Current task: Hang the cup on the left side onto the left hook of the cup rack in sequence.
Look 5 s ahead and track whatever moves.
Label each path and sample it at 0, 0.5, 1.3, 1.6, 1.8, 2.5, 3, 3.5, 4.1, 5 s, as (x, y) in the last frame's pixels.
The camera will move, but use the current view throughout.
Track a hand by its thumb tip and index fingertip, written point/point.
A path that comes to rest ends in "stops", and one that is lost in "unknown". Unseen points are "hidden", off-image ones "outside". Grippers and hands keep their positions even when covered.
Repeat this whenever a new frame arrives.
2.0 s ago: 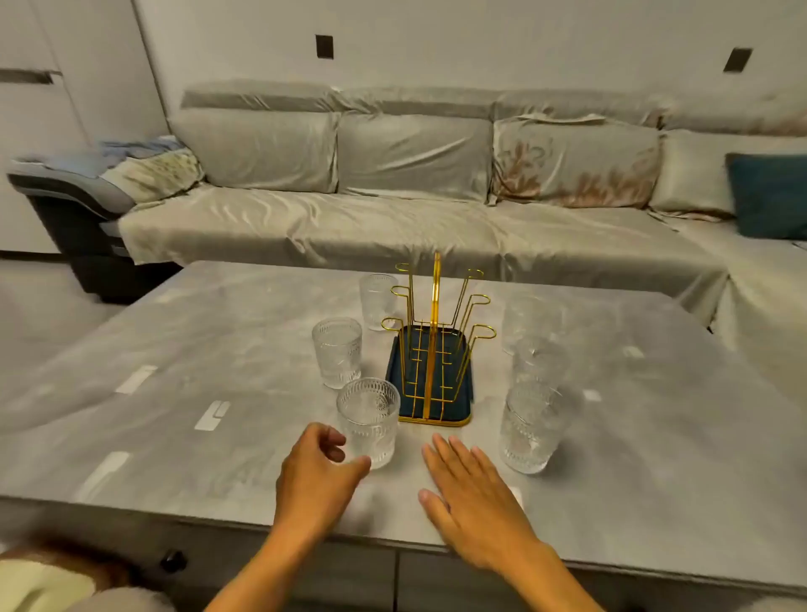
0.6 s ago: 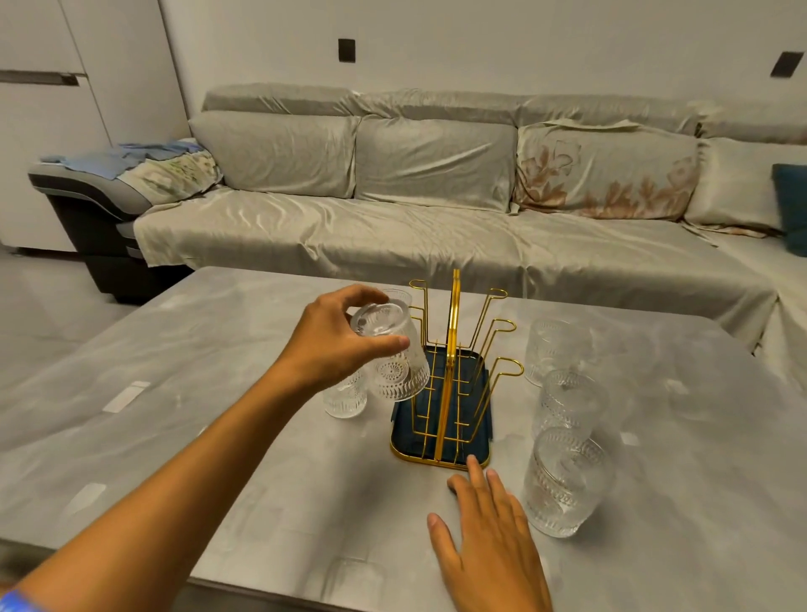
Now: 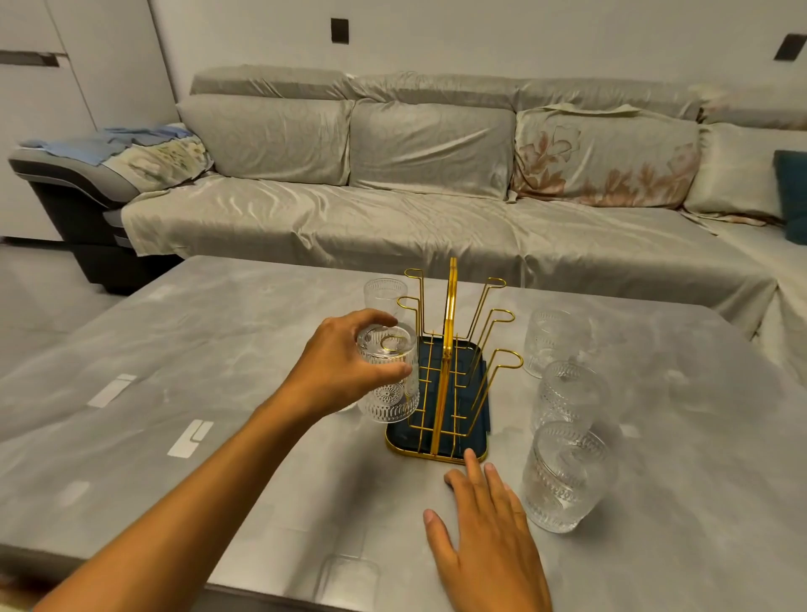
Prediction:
clear ribbed glass cup: (333, 376) (334, 367) (389, 279) (399, 300) (401, 308) stops
clear ribbed glass cup: (386, 298) (386, 298) (386, 298) (386, 298) (386, 298) (386, 298) (381, 290) (377, 285) (381, 218) (421, 282)
left hand: (414, 367)/(397, 315) (362, 402)/(328, 361) (402, 279)/(388, 234) (410, 309)/(406, 265) (410, 320)/(408, 277) (376, 272)/(373, 255) (395, 325)/(377, 304) (380, 309)/(361, 294) (398, 219)/(374, 183) (428, 292)/(423, 259)
right hand: (425, 503)/(441, 460) (421, 504)/(440, 458) (418, 506)/(438, 458) (418, 507)/(438, 458) (418, 506)/(438, 457) (420, 501)/(442, 510) (436, 489)/(455, 478) (451, 473)/(463, 466) (447, 483)/(461, 466) (442, 486)/(462, 471)

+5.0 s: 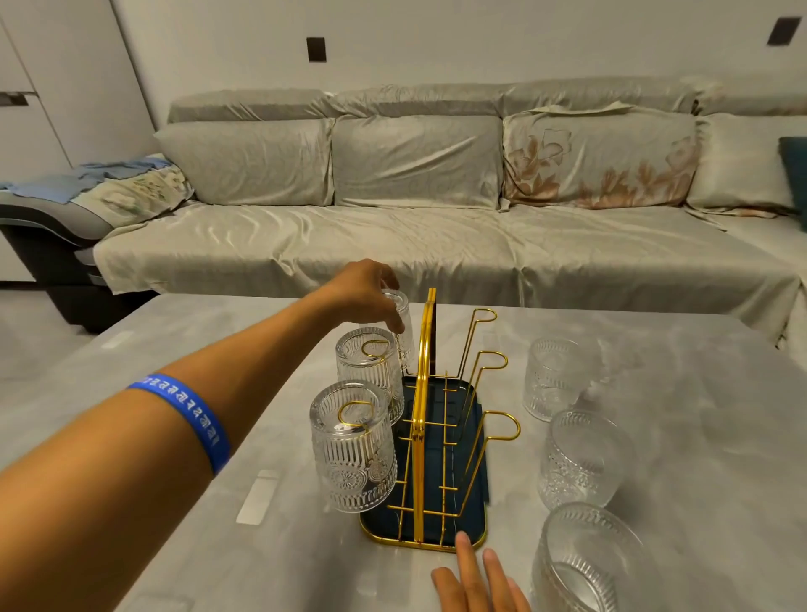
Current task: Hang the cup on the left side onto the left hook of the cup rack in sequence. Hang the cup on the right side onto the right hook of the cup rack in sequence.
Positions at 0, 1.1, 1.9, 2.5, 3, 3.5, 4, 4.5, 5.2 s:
clear ribbed glass cup: (590, 564) (590, 564) (589, 537) (538, 420) (505, 461) stops
clear ribbed glass cup: (581, 461) (581, 461) (581, 461) (581, 461) (581, 461) (581, 461) (584, 469) (632, 327) (494, 363)
left hand: (404, 331)/(398, 290) (277, 471)/(276, 458) outside/(373, 518) outside/(373, 519) outside/(371, 518) outside/(372, 517) outside/(373, 517) outside/(375, 515) outside/(372, 515)
right hand: (429, 591)/(456, 562) outside outside/(658, 517) (511, 416)/(553, 365) (474, 457)/(505, 407) (557, 459)/(584, 407) (544, 506)/(593, 455) (612, 303)/(660, 260) (472, 357)/(492, 309)

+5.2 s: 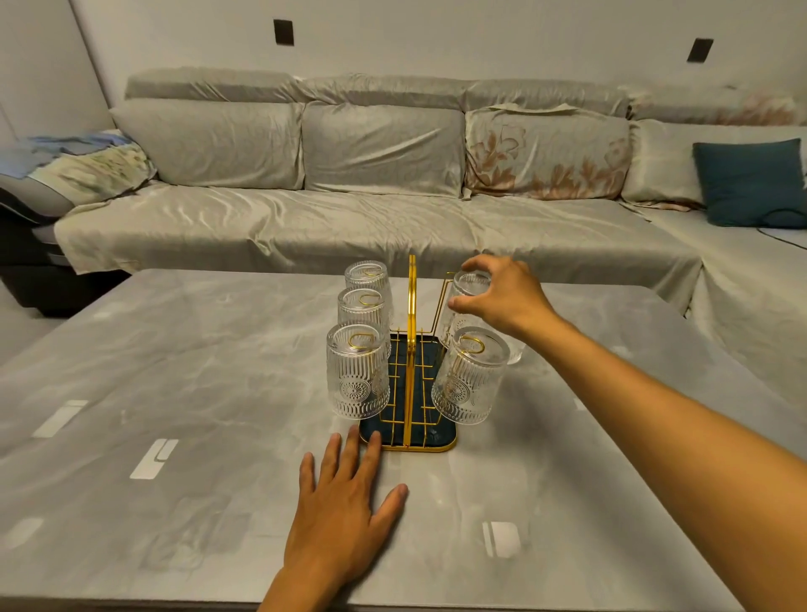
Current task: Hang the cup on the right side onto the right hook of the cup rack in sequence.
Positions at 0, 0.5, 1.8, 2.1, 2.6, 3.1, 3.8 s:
clear ribbed glass cup: (511, 344) (511, 344) (526, 326) (545, 251) (464, 256) (443, 276) (442, 278)
right hand: (447, 301)/(462, 267) (442, 325)/(452, 289) (502, 331)/(525, 326) (530, 231)/(570, 219) (443, 244)/(465, 222) (435, 280)/(450, 252) (431, 286)/(454, 254)

